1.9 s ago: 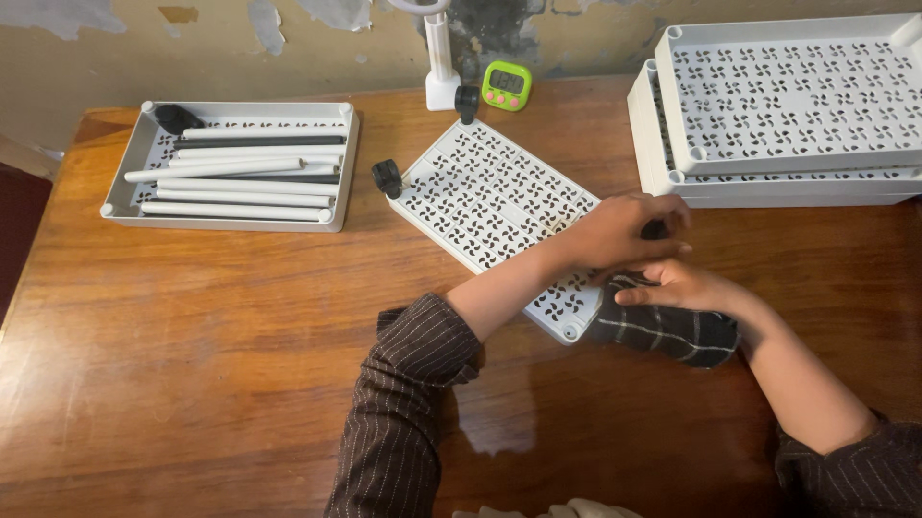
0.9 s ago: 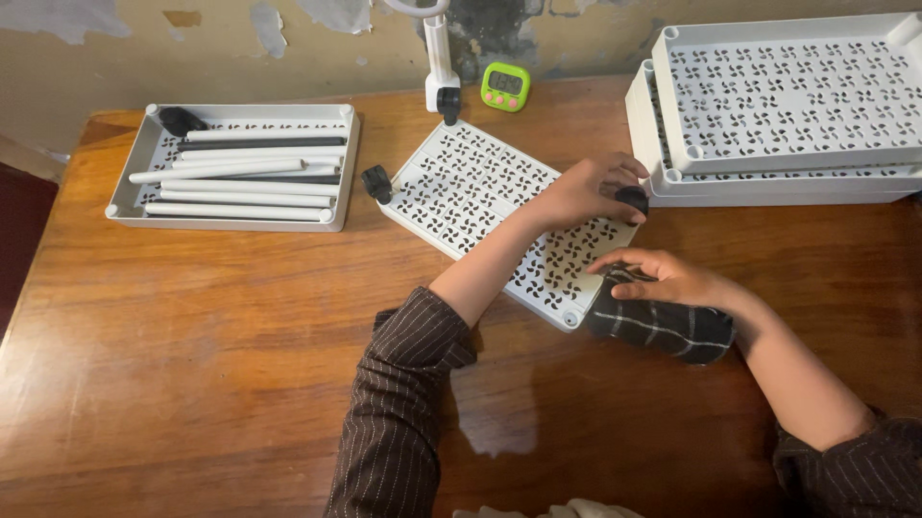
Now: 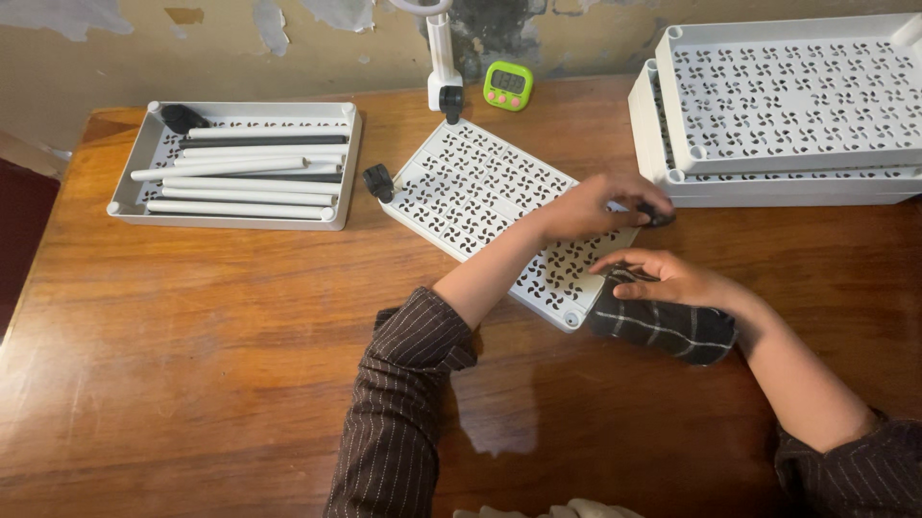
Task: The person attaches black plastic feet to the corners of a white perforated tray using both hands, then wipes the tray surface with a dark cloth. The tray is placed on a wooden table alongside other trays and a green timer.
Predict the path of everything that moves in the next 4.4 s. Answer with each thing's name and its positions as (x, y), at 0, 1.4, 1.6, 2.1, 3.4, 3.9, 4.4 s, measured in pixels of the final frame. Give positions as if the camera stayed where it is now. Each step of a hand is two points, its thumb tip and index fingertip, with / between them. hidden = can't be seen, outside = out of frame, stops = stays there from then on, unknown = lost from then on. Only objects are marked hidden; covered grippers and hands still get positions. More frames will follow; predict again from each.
black caster wheel: (654, 214) (654, 226) (647, 216) (636, 217) (637, 211) hidden hidden
left hand: (650, 226)/(676, 208) (676, 224)/(669, 222) (665, 219)/(652, 211) (630, 203)/(629, 201) (593, 230)/(591, 188) stops
right hand: (622, 293)/(596, 271) (621, 297)/(601, 270) (617, 296)/(595, 272) (637, 261)/(646, 239) (619, 226)/(634, 204) (614, 197)/(632, 203) (618, 193)/(639, 201)

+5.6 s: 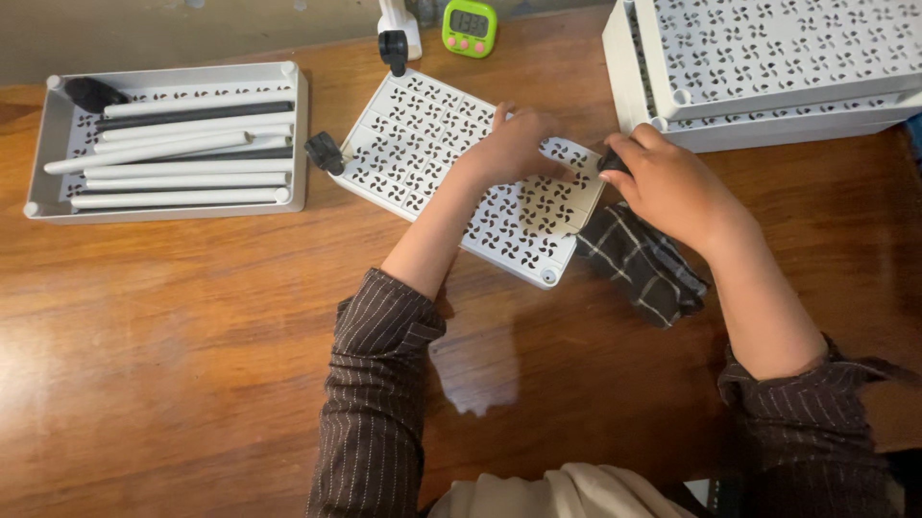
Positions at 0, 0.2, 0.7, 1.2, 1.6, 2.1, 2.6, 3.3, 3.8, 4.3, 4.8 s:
white perforated tray: (470, 173) (472, 170) (487, 172) (475, 171) (481, 172) (492, 173) (486, 175) (461, 167) (464, 176) stops
black caster wheel: (92, 94) (92, 94) (92, 94) (92, 94) (92, 94) (82, 85) (51, 38) (539, 271) (554, 301) (555, 289) (556, 279)
left hand: (570, 184)/(567, 143) (570, 179)/(569, 146) (456, 139)/(454, 103) (210, 144)/(208, 116) (157, 104)/(139, 84) (102, 82)/(54, 66) (73, 29)/(28, 15) (534, 293)/(567, 261) (549, 323)/(577, 297) (557, 304)/(578, 286) (545, 296)/(557, 245)
right hand: (604, 178)/(612, 142) (603, 172)/(611, 137) (602, 177)/(619, 140) (594, 177)/(611, 132) (596, 179)/(620, 139) (604, 177)/(620, 143) (604, 179)/(617, 141) (591, 219)/(596, 138) (593, 221)/(593, 148) (594, 208)/(598, 147) (594, 210)/(596, 151)

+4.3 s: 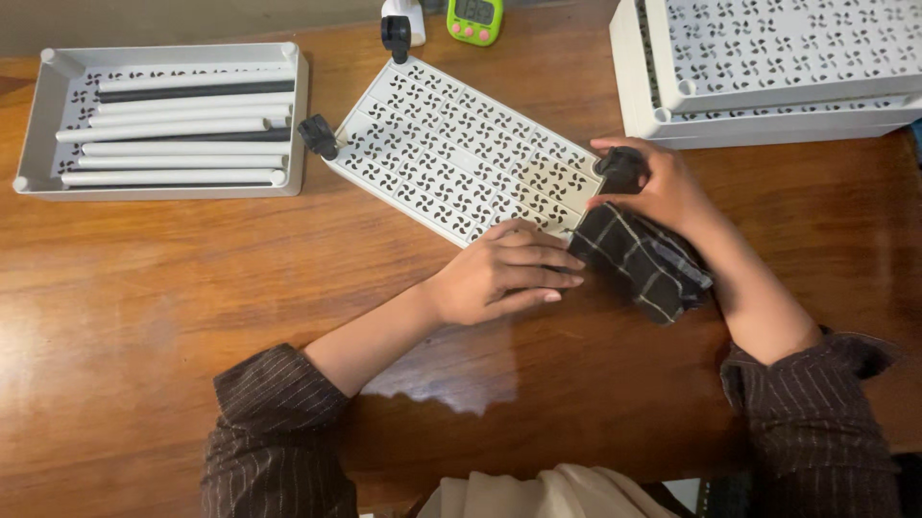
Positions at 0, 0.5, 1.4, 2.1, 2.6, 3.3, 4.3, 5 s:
white perforated tray: (464, 164) (467, 166) (463, 166) (458, 182) (476, 146) (475, 109) (472, 135) (517, 140)
black caster wheel: (621, 168) (623, 167) (621, 173) (630, 177) (666, 122) hidden hidden hidden
black caster wheel: (551, 285) (552, 275) (541, 280) (557, 288) (665, 100) hidden hidden hidden
black caster wheel: (318, 135) (318, 135) (316, 128) (290, 139) (281, 81) hidden hidden (356, 148)
left hand: (552, 300)/(575, 283) (540, 292)/(555, 240) (534, 298)/(544, 245) (552, 332)/(531, 278) (465, 249)/(391, 118) (330, 131)/(312, 122) (346, 163)/(342, 158) (334, 125)/(340, 124)
right hand: (594, 206)/(600, 145) (594, 208)/(599, 148) (594, 208)/(587, 155) (596, 233)/(582, 173) (639, 186)/(600, 159) (653, 116)/(595, 149) (596, 166)/(585, 201) (552, 194)/(536, 174)

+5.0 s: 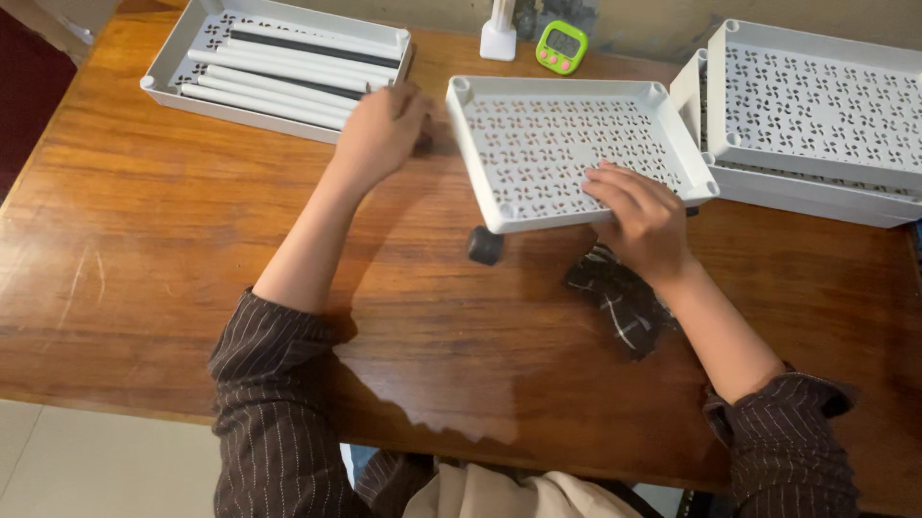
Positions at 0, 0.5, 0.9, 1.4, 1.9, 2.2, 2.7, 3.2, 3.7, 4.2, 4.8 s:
white perforated tray: (579, 152) (581, 158) (577, 163) (582, 166) (579, 172) stops
black caster wheel: (422, 140) (431, 138) (439, 152) (437, 153) (432, 153) (433, 148) (440, 169) (436, 168) (439, 167) hidden hidden
left hand: (426, 105)/(427, 108) (434, 164)/(422, 133) (449, 170)/(452, 141) (451, 167)/(456, 143) (449, 161)/(452, 143) (449, 161)/(451, 126) (455, 146)/(459, 138) (448, 141)/(452, 144) (450, 138)/(454, 142) (452, 138)/(451, 150) (452, 137)/(452, 150)
right hand: (598, 207)/(590, 183) (602, 204)/(594, 193) (591, 203)/(586, 203) (591, 207)/(584, 208) (588, 221)/(580, 208) (597, 221)/(580, 211) (597, 219)/(581, 215) (597, 222)/(580, 217) (591, 218)/(579, 217) (607, 222)/(582, 216) (598, 230)/(580, 213)

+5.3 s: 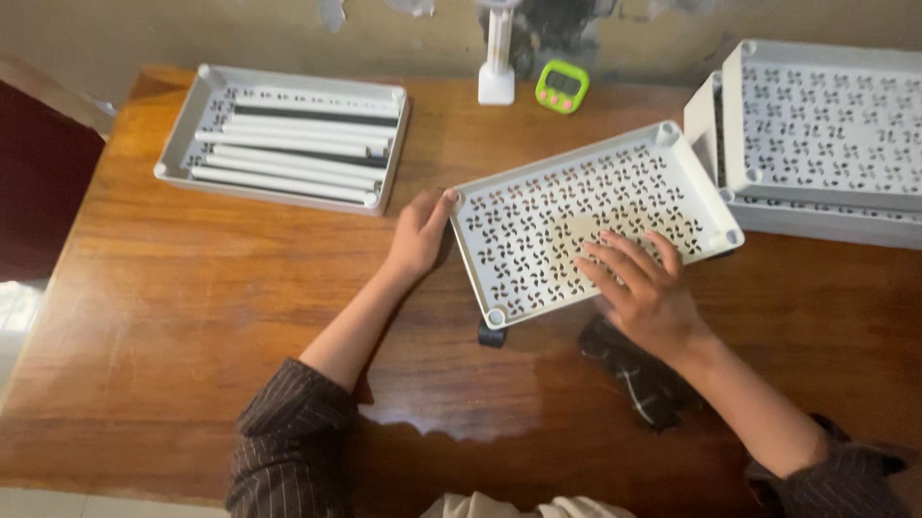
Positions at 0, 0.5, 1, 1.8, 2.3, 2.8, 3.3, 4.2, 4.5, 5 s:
left hand: (450, 191)/(455, 200) (454, 195)/(467, 205) (458, 190)/(468, 205) (454, 187)/(468, 197) (444, 190)/(456, 191) (460, 205)/(463, 201) (459, 200)/(462, 199) (387, 169)/(382, 161) (372, 175)/(360, 155) (366, 179)/(366, 162)
right hand: (598, 289)/(580, 262) (586, 314)/(570, 266) (593, 309)/(574, 271) (593, 307)/(574, 270) (592, 306)/(576, 270) (592, 306)/(576, 270) (593, 301)/(578, 273) (591, 303)/(576, 270) (594, 302)/(577, 269) (598, 316)/(580, 273)

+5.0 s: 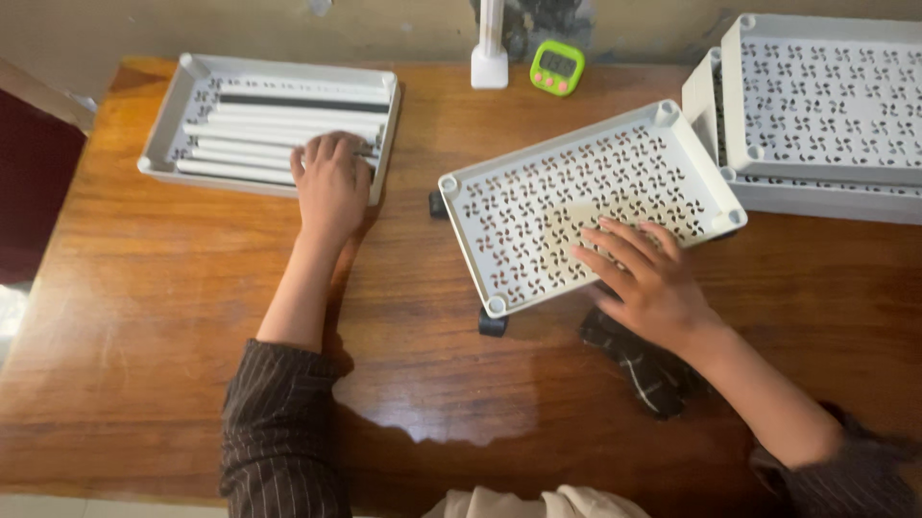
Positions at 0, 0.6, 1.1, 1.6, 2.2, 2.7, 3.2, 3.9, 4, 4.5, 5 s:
dark checked cloth: (641, 363) (594, 343) (652, 171) (527, 212) (626, 141) (514, 246) (640, 173) (611, 190) (650, 187) (526, 295) (673, 183)
left hand: (358, 161)/(358, 144) (465, 204)/(452, 157) (460, 209)/(454, 164) stops
right hand: (596, 298)/(577, 254) (606, 382)/(578, 321) (652, 183)/(643, 130) (553, 232)/(507, 199) (630, 160)/(624, 113) (539, 267)/(496, 229) (637, 180)/(649, 158) (620, 207)/(618, 178) (649, 196)/(665, 180) (559, 292)/(504, 273) (651, 172)/(664, 134)

